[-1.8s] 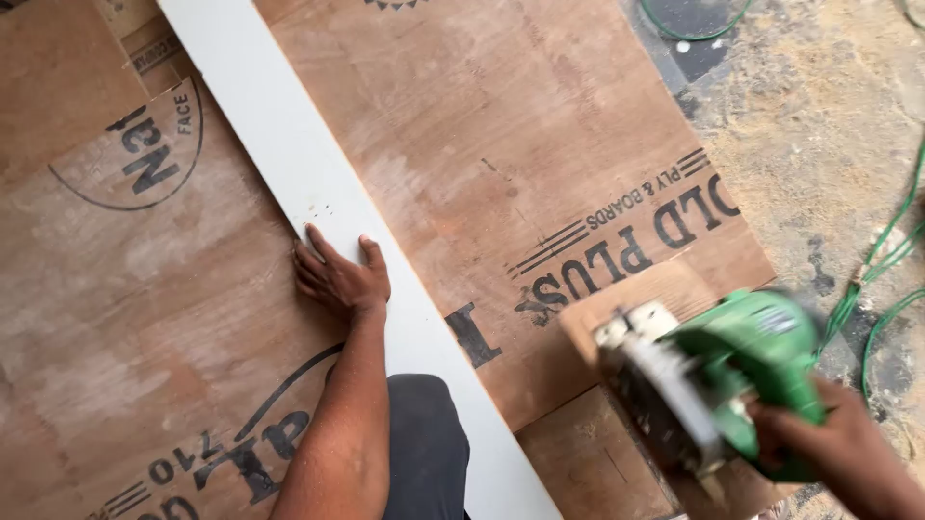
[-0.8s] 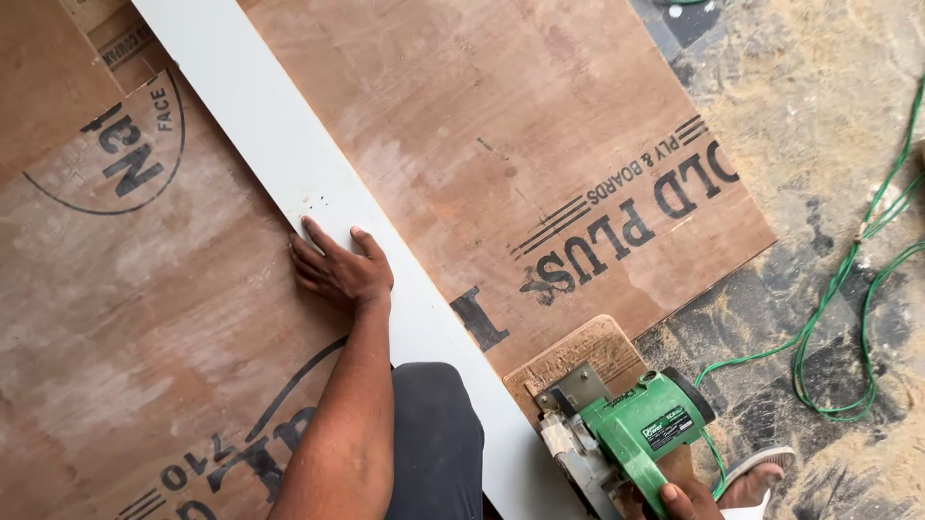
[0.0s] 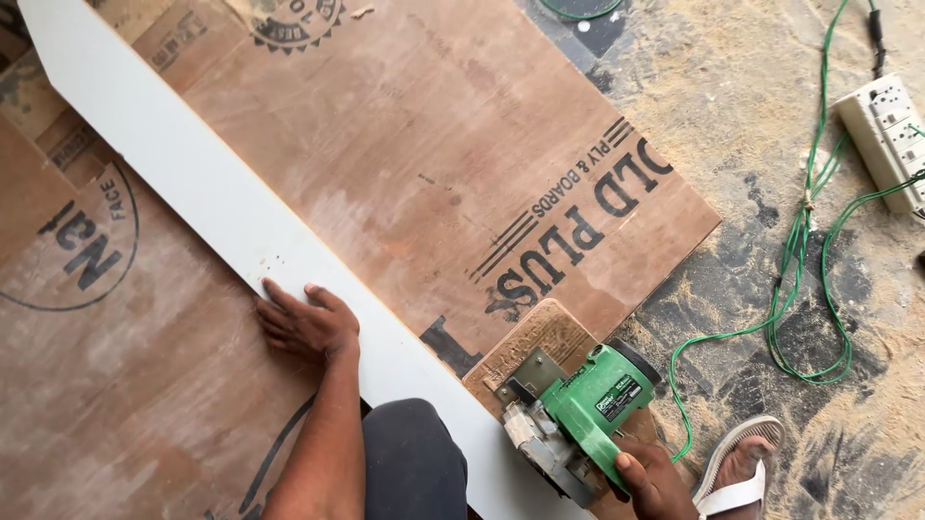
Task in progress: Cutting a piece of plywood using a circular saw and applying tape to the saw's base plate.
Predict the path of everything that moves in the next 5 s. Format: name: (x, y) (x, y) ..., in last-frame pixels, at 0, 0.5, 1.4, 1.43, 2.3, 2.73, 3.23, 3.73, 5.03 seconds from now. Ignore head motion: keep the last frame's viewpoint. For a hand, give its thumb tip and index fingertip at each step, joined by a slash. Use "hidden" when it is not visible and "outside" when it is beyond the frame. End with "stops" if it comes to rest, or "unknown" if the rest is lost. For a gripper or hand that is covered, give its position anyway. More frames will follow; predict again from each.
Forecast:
green circular saw: (575, 410) (545, 373) (480, 309) (475, 304) (372, 198) (311, 136) (247, 62) outside hidden
long white board with a tapered end: (289, 274) (288, 264) (288, 265) (288, 265) (277, 248) (273, 237) (263, 221) (256, 214) (251, 237)
left hand: (311, 284)/(262, 281) (316, 287)/(266, 282) (316, 289)/(270, 284) (316, 290)/(270, 284) (309, 283)/(266, 276) (313, 276)/(263, 269) (309, 266)/(259, 259) (305, 258)/(252, 251) (302, 273)/(246, 274)
right hand: (624, 454)/(595, 460) (583, 405)/(568, 427) (506, 327)/(504, 361) (502, 323)/(498, 357) (389, 193)/(393, 241) (319, 114)/(330, 170) (248, 28)/(273, 105) outside/(190, 15) unknown

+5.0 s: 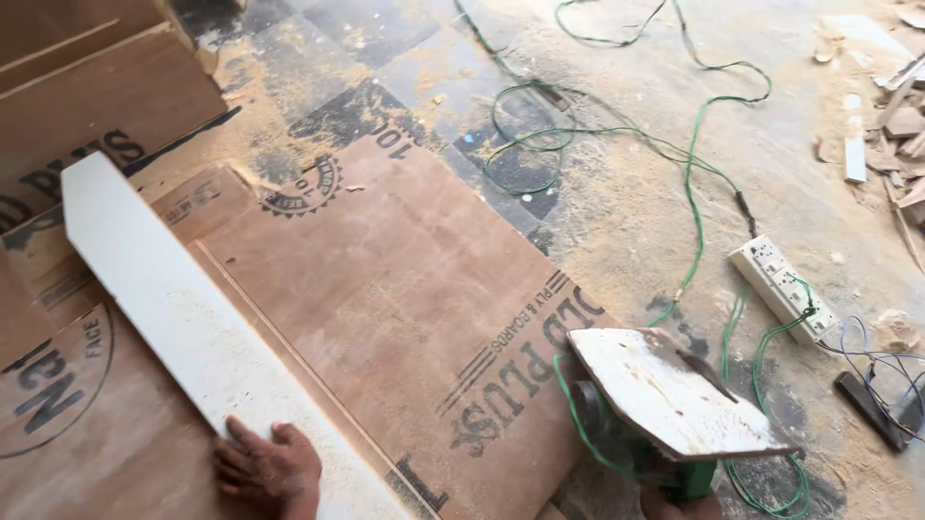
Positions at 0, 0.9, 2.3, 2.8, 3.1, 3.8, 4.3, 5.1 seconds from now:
green circular saw: hidden (704, 416) hidden hidden hidden (876, 454) stops
long white board with a tapered end: (238, 383) (262, 401) (269, 486) (276, 449) (223, 459) (191, 501) outside outside
left hand: (279, 422)/(223, 421) (299, 419)/(230, 420) (342, 496)/outside (363, 451)/(252, 489) (335, 485)/outside (301, 486)/(238, 498) (386, 435)/(326, 443) (353, 442)/(286, 450)

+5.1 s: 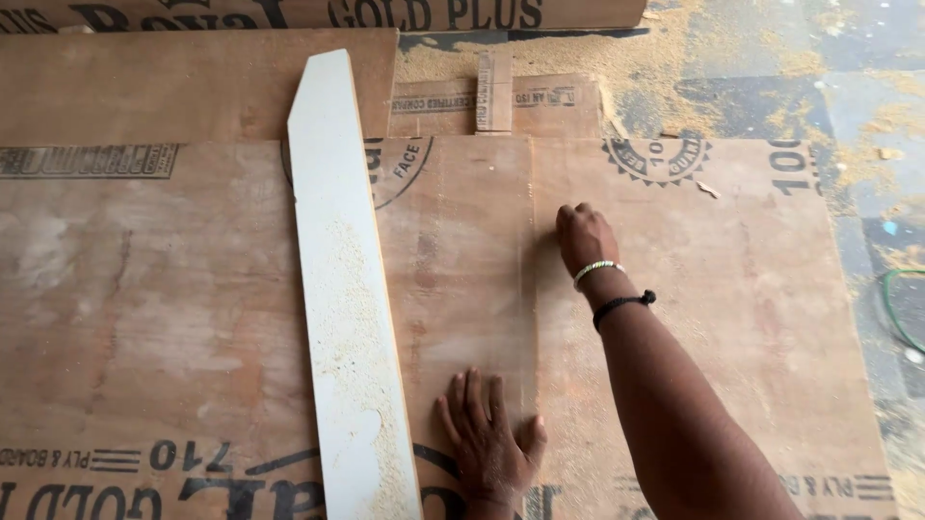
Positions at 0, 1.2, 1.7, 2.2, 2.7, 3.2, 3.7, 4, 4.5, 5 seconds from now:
left hand: (538, 414)/(490, 374) (535, 457)/(525, 457) (530, 481)/(522, 469) (504, 479)/(495, 462) (409, 462)/(405, 452) (412, 369)/(406, 358) (446, 345)/(457, 360) (443, 350)/(454, 364) (421, 374)/(433, 380) (448, 347)/(449, 388)
right hand: (566, 223)/(561, 225) outside unknown

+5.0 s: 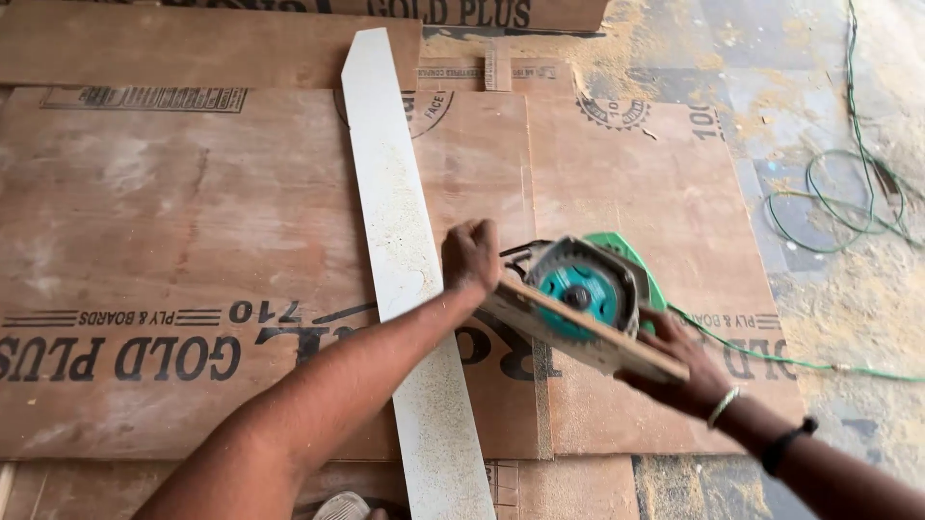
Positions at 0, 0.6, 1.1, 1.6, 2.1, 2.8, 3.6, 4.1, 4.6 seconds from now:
green circular saw: (581, 299) (563, 296) (555, 307) (564, 304) (564, 318) (556, 299) (563, 288) (565, 292) (587, 281)
left hand: (484, 218)/(484, 251) (443, 245)/(451, 272) (450, 233)/(460, 255) (449, 224)/(459, 245) (460, 234)/(461, 239) (502, 249)/(503, 261) (517, 204)/(522, 223) (540, 217)/(543, 238) (585, 231)/(571, 235)
right hand: (617, 378)/(615, 325) (604, 367)/(599, 326) (606, 390)/(596, 320) (645, 384)/(619, 311) (570, 310)/(570, 265) (584, 284)/(576, 253) (614, 255)/(591, 233) (625, 251)/(596, 231) (638, 241)/(579, 245)

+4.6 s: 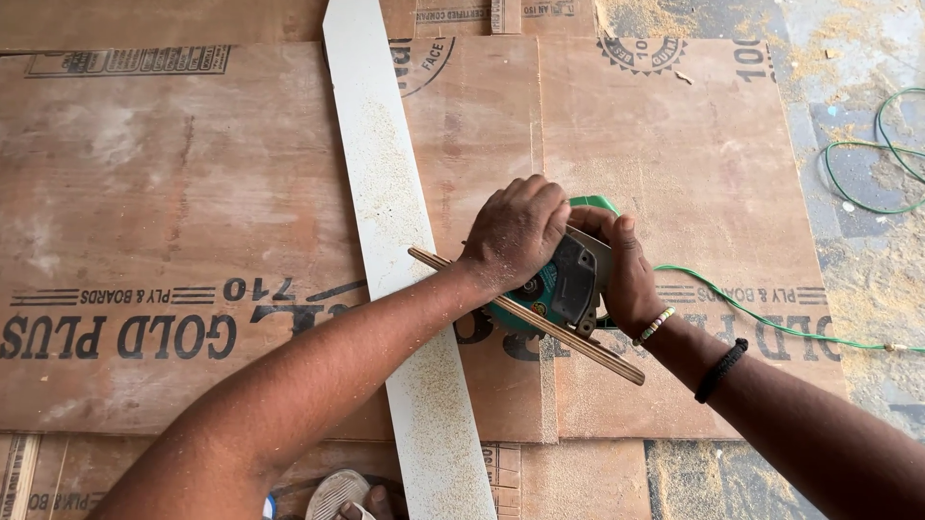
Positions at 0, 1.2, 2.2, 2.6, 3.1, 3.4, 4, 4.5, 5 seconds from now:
green circular saw: (552, 282) (535, 284) (537, 273) (534, 269) (543, 282) (547, 285) (548, 289) (552, 282) (549, 297)
left hand: (569, 205)/(555, 208) (505, 221)/(500, 223) (503, 226)/(488, 232) (495, 226)/(473, 227) (583, 257)/(595, 238) (579, 269)/(597, 246) (577, 258)/(580, 245) (582, 267)/(565, 241) (549, 362)/(557, 247)
right hand: (629, 217)/(567, 217) (581, 272)/(556, 233) (591, 314)/(577, 224) (590, 310)/(581, 230) (587, 312)/(586, 239) (593, 316)/(584, 225) (571, 250)/(578, 250) (616, 218)/(601, 218) (582, 242)/(570, 247)

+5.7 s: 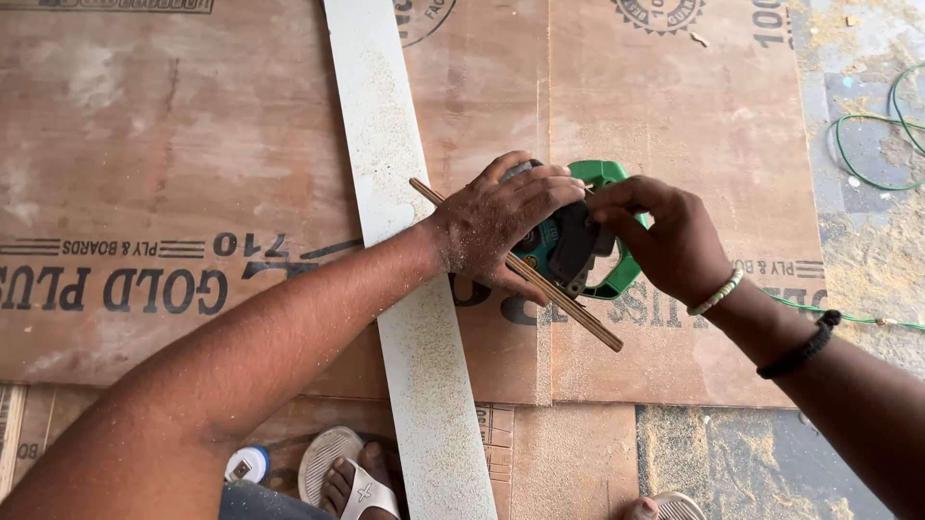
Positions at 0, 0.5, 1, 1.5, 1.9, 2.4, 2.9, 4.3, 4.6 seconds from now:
green circular saw: (558, 243) (559, 245) (558, 242) (556, 244) (555, 241) (554, 243) (559, 253) (540, 235) (532, 225)
left hand: (544, 312)/(580, 189) (545, 311)/(580, 197) (544, 310)/(580, 199) (543, 309)/(581, 197) (543, 308)/(579, 198) (543, 307)/(577, 198) (546, 310)/(582, 198) (523, 297)/(564, 187) (505, 289)/(553, 181)
right hand: (603, 212)/(599, 209) (596, 229)/(599, 216) (591, 241)/(594, 226) (581, 222)/(589, 217) (590, 227)/(596, 217) (587, 224)/(595, 223) (585, 227)/(599, 222) (560, 228)/(564, 218) (538, 200)/(551, 204)

